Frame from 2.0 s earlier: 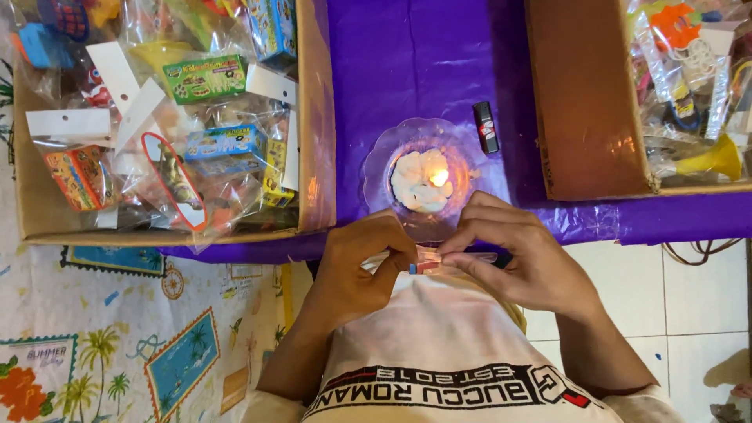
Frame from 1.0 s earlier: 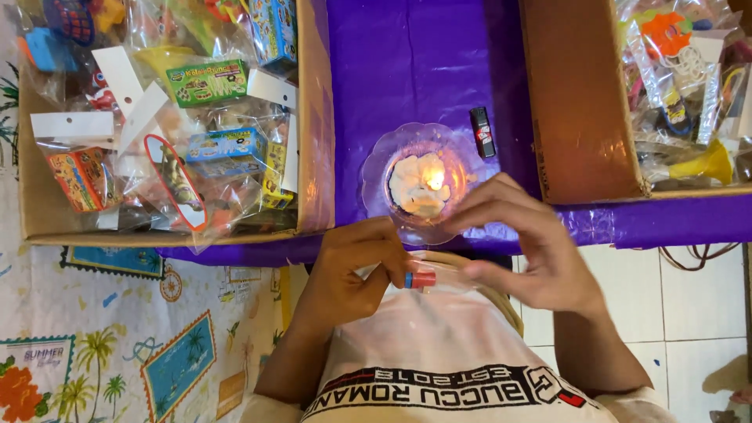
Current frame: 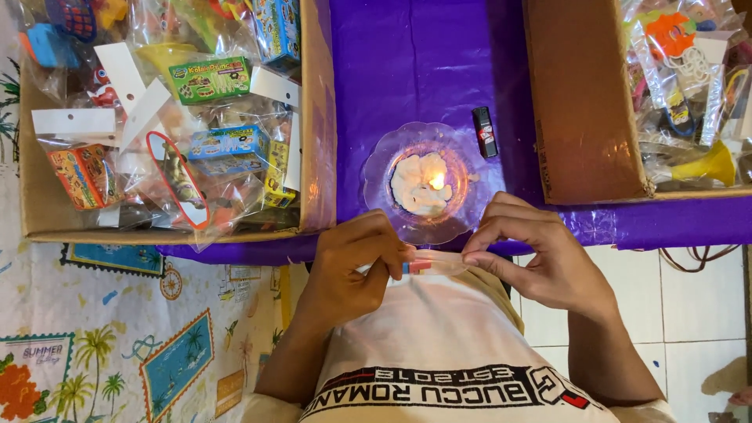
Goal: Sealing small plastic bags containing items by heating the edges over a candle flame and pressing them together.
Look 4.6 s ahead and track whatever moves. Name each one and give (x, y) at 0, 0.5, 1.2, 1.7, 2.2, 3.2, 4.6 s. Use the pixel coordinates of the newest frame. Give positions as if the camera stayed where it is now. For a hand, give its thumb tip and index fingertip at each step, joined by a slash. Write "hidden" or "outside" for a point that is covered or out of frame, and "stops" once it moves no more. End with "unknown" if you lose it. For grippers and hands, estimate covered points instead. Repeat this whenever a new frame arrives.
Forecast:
small clear plastic bag with red toy: (431, 264) (437, 231) (438, 227) (440, 229) (437, 236) (426, 256) (441, 237)
left hand: (389, 245)/(394, 275) (399, 215)/(397, 222) (412, 227)/(414, 216) (413, 222)/(415, 216) (413, 223)/(409, 189) (413, 232)/(414, 235) (419, 218)/(424, 218)
right hand: (467, 258)/(467, 260) (487, 209)/(484, 211) (469, 223)/(468, 212) (472, 222)/(475, 207) (446, 236)/(442, 222) (447, 244)/(449, 243) (474, 213)/(472, 188)

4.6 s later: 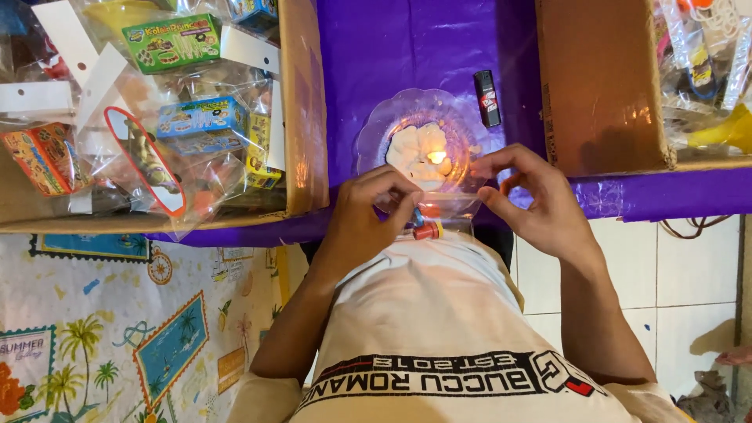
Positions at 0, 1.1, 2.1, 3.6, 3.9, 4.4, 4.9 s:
small clear plastic bag with red toy: (442, 217) (432, 232) (453, 195) (448, 192) (453, 188) (436, 181) (457, 186)
left hand: (419, 197)/(423, 198) (413, 202)/(416, 214) (420, 180)/(422, 183) (423, 172)/(420, 178) (427, 167)/(423, 173) (406, 162)/(404, 169) (428, 166)/(426, 168)
right hand: (477, 190)/(475, 164) (444, 216)/(451, 213) (490, 174)/(491, 179) (481, 176)/(489, 181) (490, 171)/(496, 177) (470, 161)/(477, 163) (494, 171)/(499, 175)

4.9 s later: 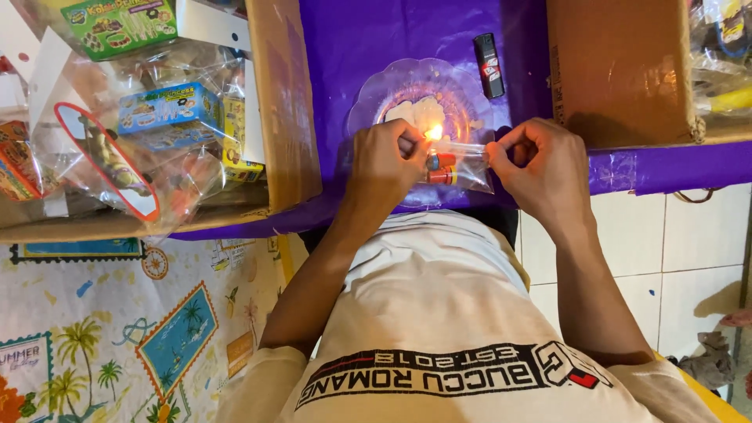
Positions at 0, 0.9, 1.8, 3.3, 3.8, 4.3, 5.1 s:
small clear plastic bag with red toy: (456, 166) (426, 187) (428, 186) (462, 160) (459, 156) (456, 155) (458, 173)
left hand: (424, 145)/(422, 147) (395, 163)/(396, 166) (416, 166)/(415, 168) (440, 171)/(439, 167) (431, 163)/(427, 168) (429, 160)/(421, 171) (428, 184)/(423, 185)
right hand: (496, 147)/(501, 151) (465, 171)/(474, 176) (448, 177)/(449, 182) (473, 118)/(473, 116) (464, 113)/(469, 115) (458, 109)/(467, 114) (470, 133)/(474, 135)

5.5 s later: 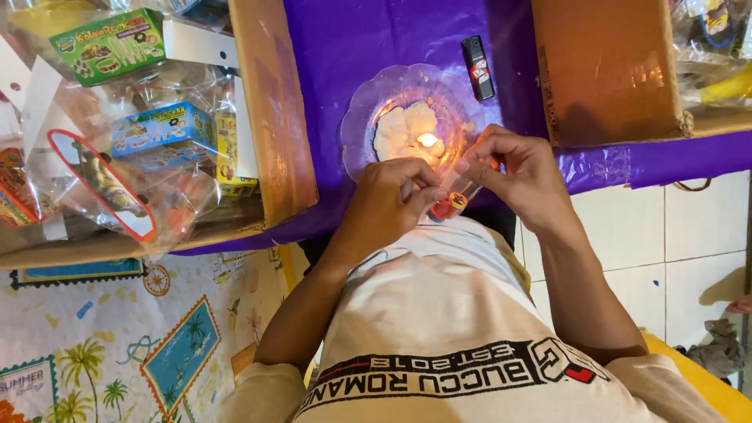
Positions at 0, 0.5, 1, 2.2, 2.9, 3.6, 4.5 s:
small clear plastic bag with red toy: (454, 195) (461, 191) (450, 165) (441, 164) (442, 166) (438, 188) (419, 192)
left hand: (437, 195)/(439, 188) (434, 189)/(437, 181) (429, 164)/(429, 166) (422, 160)/(412, 172) (425, 168)/(419, 176) (416, 190)/(412, 189) (409, 177)/(411, 185)
right hand: (459, 168)/(462, 169) (460, 161)/(461, 163) (468, 129)/(461, 134) (452, 129)/(455, 137) (458, 135)/(463, 143) (446, 156)/(451, 164) (445, 158)/(441, 159)

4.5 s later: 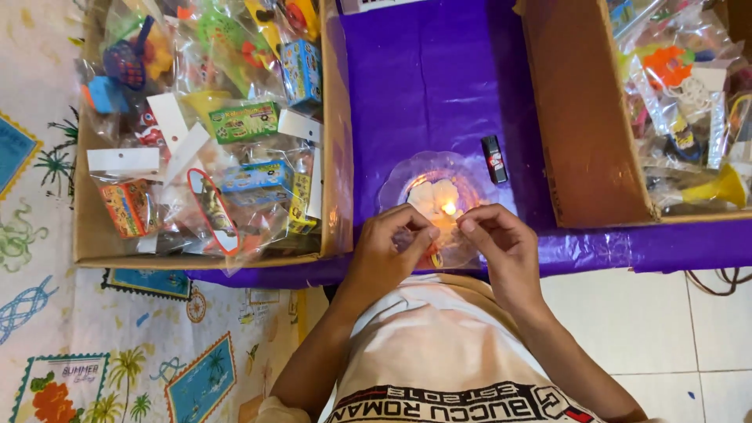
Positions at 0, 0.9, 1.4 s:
left hand: (435, 231)/(436, 237) (423, 217)/(435, 221) (416, 217)/(426, 220)

